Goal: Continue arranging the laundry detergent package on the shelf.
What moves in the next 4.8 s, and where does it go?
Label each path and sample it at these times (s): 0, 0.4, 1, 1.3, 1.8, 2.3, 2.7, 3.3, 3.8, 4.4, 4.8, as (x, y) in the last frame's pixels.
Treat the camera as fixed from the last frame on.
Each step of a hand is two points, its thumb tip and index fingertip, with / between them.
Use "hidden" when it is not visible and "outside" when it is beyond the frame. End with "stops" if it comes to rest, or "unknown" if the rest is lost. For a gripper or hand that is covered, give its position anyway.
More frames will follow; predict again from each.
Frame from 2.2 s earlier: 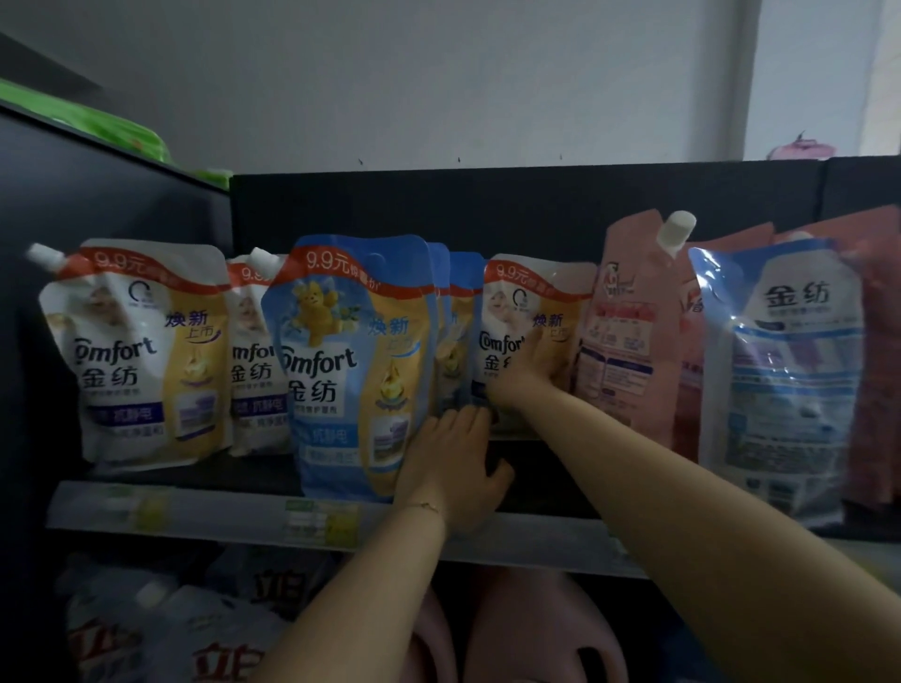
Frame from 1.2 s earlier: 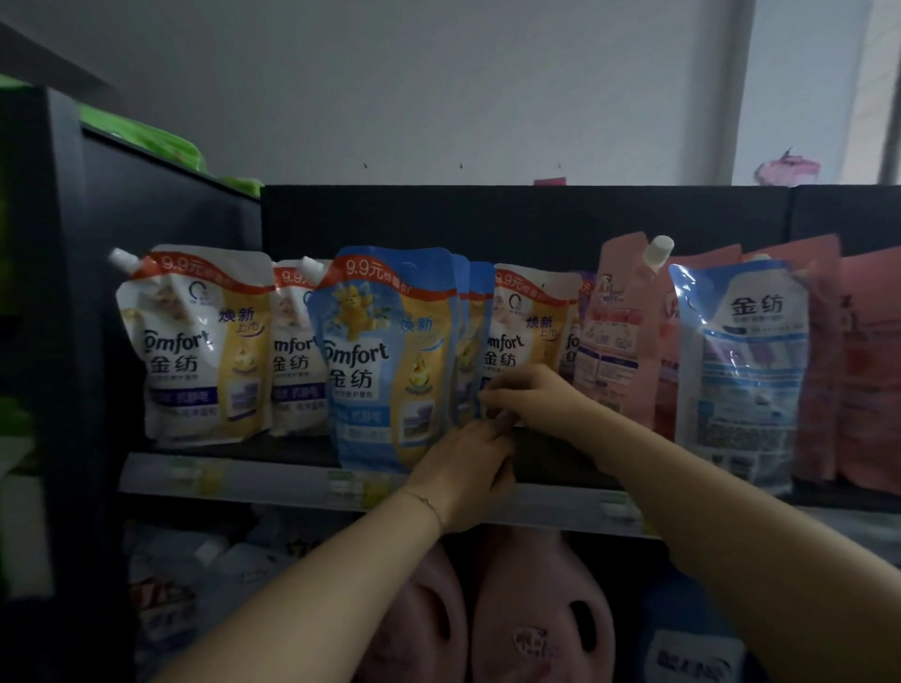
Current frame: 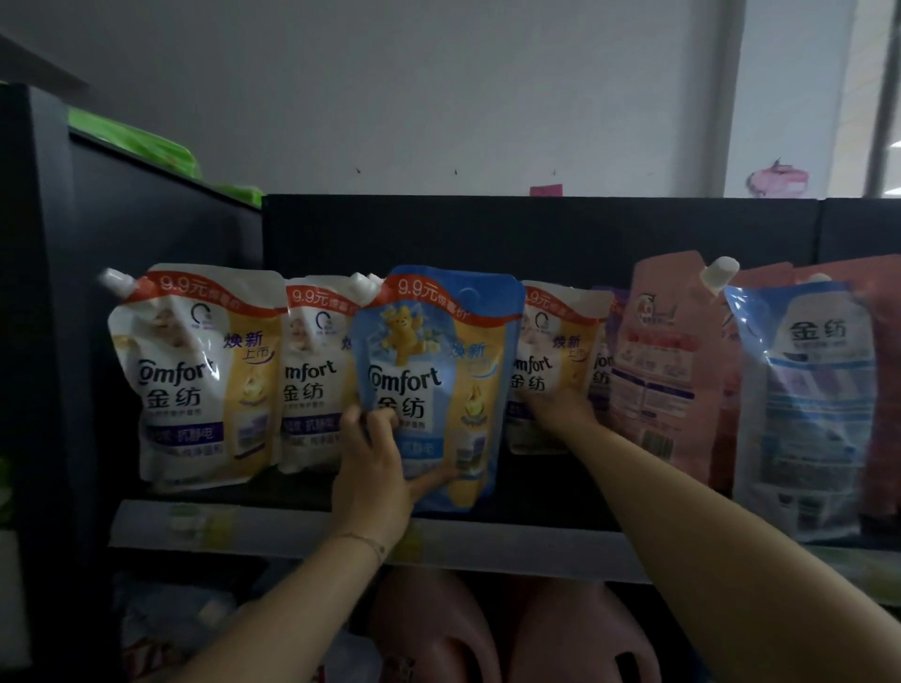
white Comfort pouch: (558, 363) (549, 368) (566, 343) (585, 327) (504, 360) (338, 343) (222, 332) (320, 378) (295, 379) (285, 384) (302, 380)
blue Comfort pouch: (436, 386) (434, 384) (433, 384) (432, 382) (393, 392) (413, 388) (429, 386) stops
left hand: (459, 469)/(397, 429) (458, 471)/(396, 432) (456, 465)/(392, 426) (457, 462)/(394, 423) (396, 430)/(399, 443) (338, 365)/(373, 389) (193, 358)/(248, 370) (276, 394)/(273, 390) (253, 424)/(247, 388) (249, 408)/(221, 369) (239, 420)/(201, 340)
right hand: (522, 386)/(536, 384) (539, 386)/(552, 370) (557, 340)/(561, 373) (576, 326)/(581, 370) (494, 369)/(517, 428) (344, 373)/(363, 420) (212, 390)/(252, 410) (288, 455)/(277, 371) (285, 462)/(238, 395) (232, 428)/(253, 349) (221, 415)/(294, 315)

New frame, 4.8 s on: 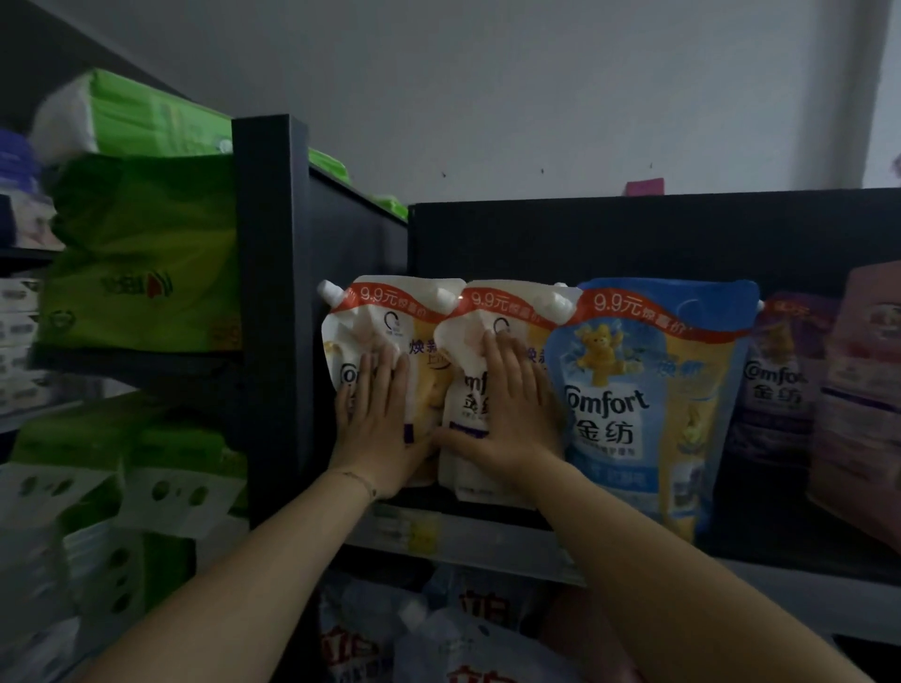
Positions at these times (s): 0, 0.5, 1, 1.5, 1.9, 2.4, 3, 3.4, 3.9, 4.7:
white Comfort pouch: (500, 391) (498, 386) (493, 388) (479, 387) (482, 386) (491, 399) stops
pink detergent pouch: (862, 401) (862, 401) (862, 401) (862, 401) (862, 401) (862, 401) (899, 406) (863, 385) (841, 388) outside
left hand: (444, 429)/(397, 349) (440, 424)/(408, 360) (432, 422)/(412, 357) (518, 442)/(483, 379) (543, 477)/(535, 459) (759, 569)/(763, 556) (895, 508)/(851, 471) (789, 482)/(758, 456) (799, 488)/(745, 436) (796, 491)/(735, 444)
right hand: (427, 424)/(492, 326) (434, 396)/(495, 330) (432, 403)/(476, 332) (577, 512)/(554, 441) (707, 576)/(701, 532) (842, 561)/(848, 559) outside (834, 482)/(820, 492) (814, 473)/(809, 469) (827, 488)/(810, 488)

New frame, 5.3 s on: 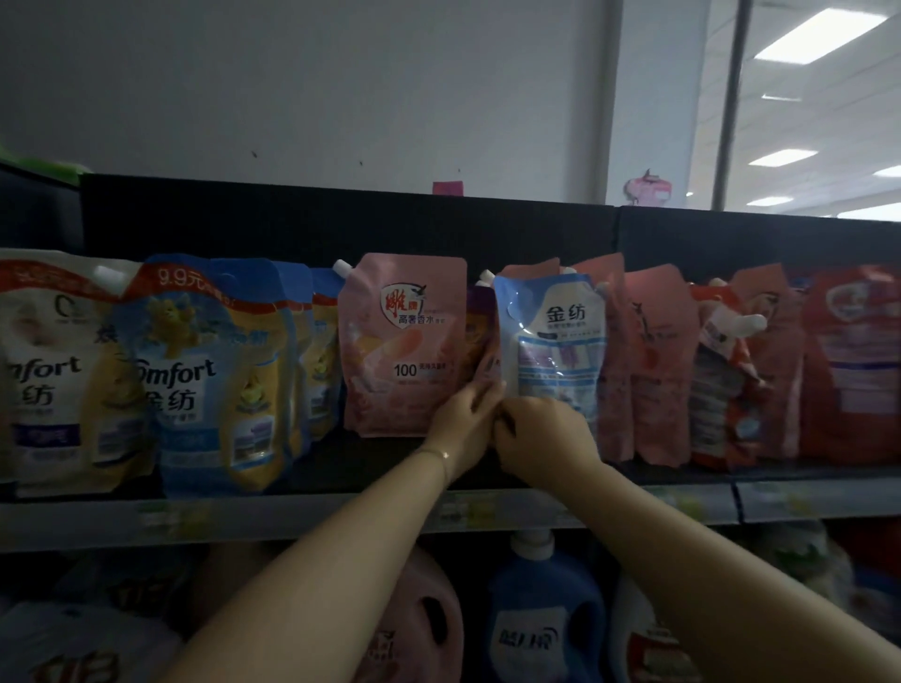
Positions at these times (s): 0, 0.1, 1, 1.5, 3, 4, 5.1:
blue Comfort pouch: (552, 369) (553, 374) (467, 331) (368, 362) (376, 370) (373, 364) (373, 346)
pink detergent pouch: (403, 345) (403, 345) (403, 345) (403, 345) (444, 302) (451, 355) (442, 350)
left hand: (513, 383)/(512, 395) (544, 371)/(532, 375) (445, 324)/(441, 378) (315, 372)/(348, 382) (409, 399)/(339, 389) (402, 411)/(318, 354) (375, 377)/(396, 331)
right hand: (495, 408)/(505, 423) (522, 404)/(532, 418) (428, 402)/(427, 369) (412, 368)/(423, 393) (435, 374)/(436, 372) (428, 401)/(465, 379) (441, 396)/(466, 375)

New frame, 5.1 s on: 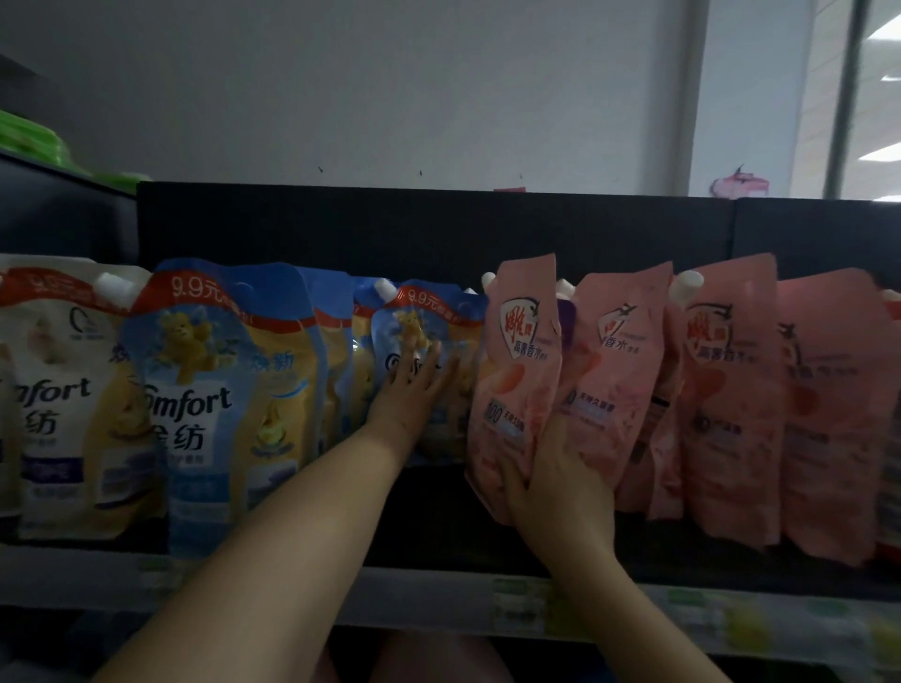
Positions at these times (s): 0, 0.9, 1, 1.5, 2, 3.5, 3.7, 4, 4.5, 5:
pink detergent pouch: (515, 387) (518, 389) (525, 392) (534, 399) (535, 394) (485, 395) (481, 394) (472, 390) (460, 384) (490, 380)
pink detergent pouch: (614, 373) (614, 373) (614, 373) (614, 373) (614, 373) (600, 386) (590, 382) (590, 389) (578, 394) (596, 380)
left hand: (426, 405)/(452, 351) (479, 454)/(470, 433) (474, 462)/(457, 439) (436, 436)/(398, 392) (448, 419)/(434, 421) (539, 475)/(394, 406) (533, 475)/(386, 415) unknown
right hand: (508, 441)/(540, 413) (528, 423)/(531, 436) (540, 428)/(530, 452) (564, 446)/(561, 481) (565, 441)/(571, 453) (597, 457)/(616, 490) (598, 451)/(595, 462) (597, 457)/(599, 478) (584, 431)/(600, 408) (637, 427)/(616, 418)

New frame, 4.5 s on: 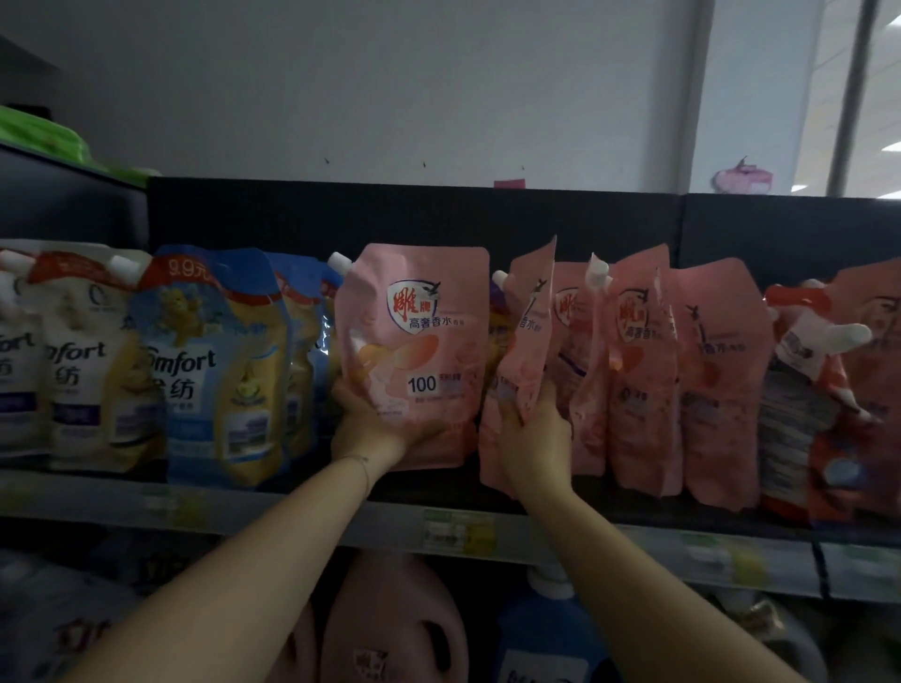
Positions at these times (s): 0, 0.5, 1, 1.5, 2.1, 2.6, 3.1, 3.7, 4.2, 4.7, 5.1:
pink detergent pouch: (414, 355) (446, 354) (477, 354) hidden hidden hidden hidden hidden hidden hidden hidden
pink detergent pouch: (518, 366) (531, 353) (562, 338) (479, 348) (475, 360) stops
pink detergent pouch: (588, 373) (588, 373) (588, 373) (588, 373) (588, 373) (602, 372) (596, 374) (606, 375) (598, 368) (615, 374) (642, 337)
left hand: (445, 418)/(347, 376) (466, 416)/(380, 373) (505, 412)/(433, 376) (423, 330)/(450, 352) (516, 425)/(517, 423) (605, 423)/(573, 404) (585, 426)/(586, 431) (630, 434)/(618, 445) (570, 397)/(568, 405) (548, 377)/(544, 383) (569, 329)/(572, 350)
right hand: (509, 394)/(529, 376) (553, 391)/(539, 384) (581, 370)/(568, 371) (507, 377)/(493, 388) (591, 428)/(601, 455) (642, 440)/(668, 478) (655, 447)/(669, 486) (666, 438)/(659, 473) (576, 398)/(610, 395) (633, 396)/(612, 409) (677, 377)/(655, 386)

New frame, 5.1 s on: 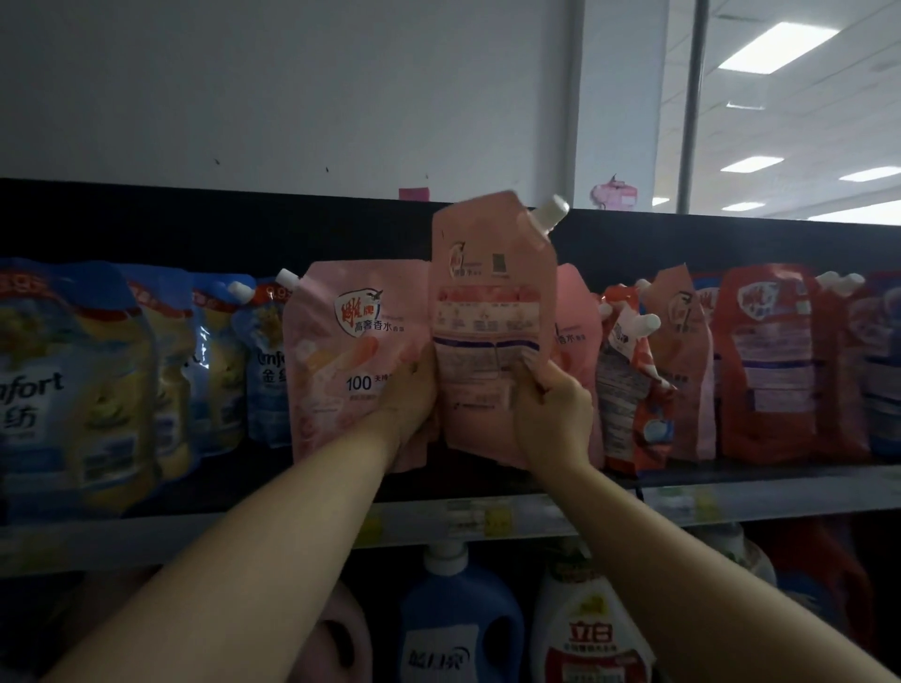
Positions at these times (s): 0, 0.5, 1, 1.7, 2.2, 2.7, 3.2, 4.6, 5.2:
pink detergent pouch: (358, 363) (306, 328) hidden hidden hidden hidden hidden hidden hidden
pink detergent pouch: (493, 332) (419, 340) (354, 371) stops
pink detergent pouch: (506, 354) (506, 354) (506, 354) (504, 359) (504, 359) (486, 355) stops
left hand: (441, 328)/(450, 348) (360, 340)/(342, 349) (309, 371)/(283, 396) (308, 376)/(273, 397) (307, 377)/(281, 401) (306, 378)/(279, 393) (308, 378)/(283, 388) (310, 377)/(281, 386) (306, 380)/(284, 395)
right hand: (526, 364)/(511, 373) (448, 355)/(439, 382) (389, 370)/(402, 399) (494, 411)/(542, 389) (502, 406)/(517, 407) (488, 405)/(508, 390) (494, 337)/(546, 371) (485, 412)/(448, 342) (451, 398)/(451, 366)

